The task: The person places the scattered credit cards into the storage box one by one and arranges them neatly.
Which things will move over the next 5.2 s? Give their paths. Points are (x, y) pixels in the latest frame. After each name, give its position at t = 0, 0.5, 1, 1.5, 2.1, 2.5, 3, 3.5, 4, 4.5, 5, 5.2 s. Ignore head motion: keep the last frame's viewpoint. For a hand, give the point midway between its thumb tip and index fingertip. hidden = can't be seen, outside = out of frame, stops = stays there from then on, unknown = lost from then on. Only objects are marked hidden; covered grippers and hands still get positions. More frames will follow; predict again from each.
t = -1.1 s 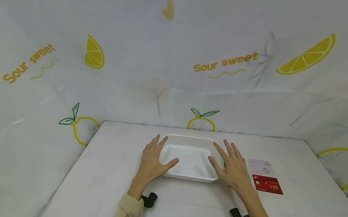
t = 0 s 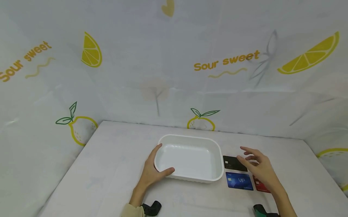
black VIP card: (234, 163) (234, 163) (235, 163) (235, 163) (235, 163) (235, 164) (236, 164) (240, 158) (221, 152) (197, 149) (179, 149) (175, 150)
right hand: (244, 154) (248, 163) (246, 165) (245, 165) (245, 165) (244, 165) (245, 166) (250, 161) (231, 155) (206, 153) (188, 152) (184, 153)

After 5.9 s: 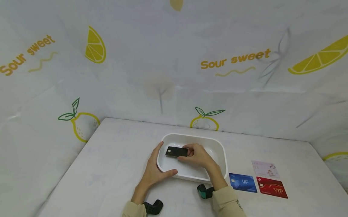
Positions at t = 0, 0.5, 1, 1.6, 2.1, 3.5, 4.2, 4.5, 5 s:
right hand: (185, 154) (185, 153) (186, 154) (185, 154) (186, 153) (200, 156) (221, 162) (232, 168) (250, 180)

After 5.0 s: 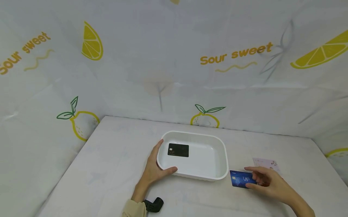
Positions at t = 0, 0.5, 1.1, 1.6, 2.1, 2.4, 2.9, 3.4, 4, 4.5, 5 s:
blue VIP card: (243, 180) (243, 179) (243, 179) (244, 180) (244, 180) (244, 180) (245, 180) (246, 175) (243, 169) (233, 164) (222, 160)
right hand: (251, 178) (256, 181) (256, 183) (256, 182) (256, 182) (256, 182) (255, 183) (258, 180) (254, 174) (243, 169) (232, 164)

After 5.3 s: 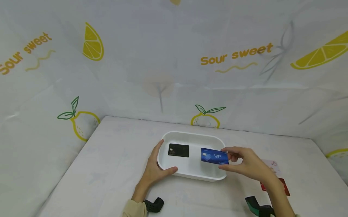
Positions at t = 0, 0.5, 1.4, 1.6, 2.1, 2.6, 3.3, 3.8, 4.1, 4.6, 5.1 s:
blue VIP card: (215, 156) (209, 155) (202, 153) stops
right hand: (225, 161) (218, 158) (211, 156) (211, 156) (210, 156) (211, 156) (211, 155) (206, 153) (205, 154) (213, 153) (226, 153)

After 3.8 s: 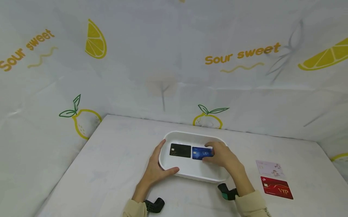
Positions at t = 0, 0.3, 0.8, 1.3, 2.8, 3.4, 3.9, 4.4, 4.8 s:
right hand: (208, 154) (207, 155) (216, 154) (229, 155) (275, 167) (282, 169) (281, 170) stops

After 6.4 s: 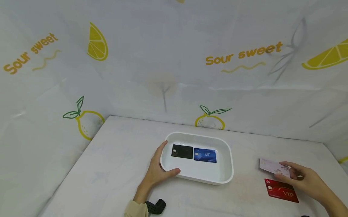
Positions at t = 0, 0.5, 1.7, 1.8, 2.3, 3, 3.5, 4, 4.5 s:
pale pink floral card: (275, 168) (273, 167) (253, 161) (249, 159) (236, 158) (215, 155) (201, 155) (187, 156) (182, 160)
right hand: (284, 169) (283, 170) (263, 164) (259, 163) (245, 161) (223, 159) (208, 159) (194, 160) (188, 164)

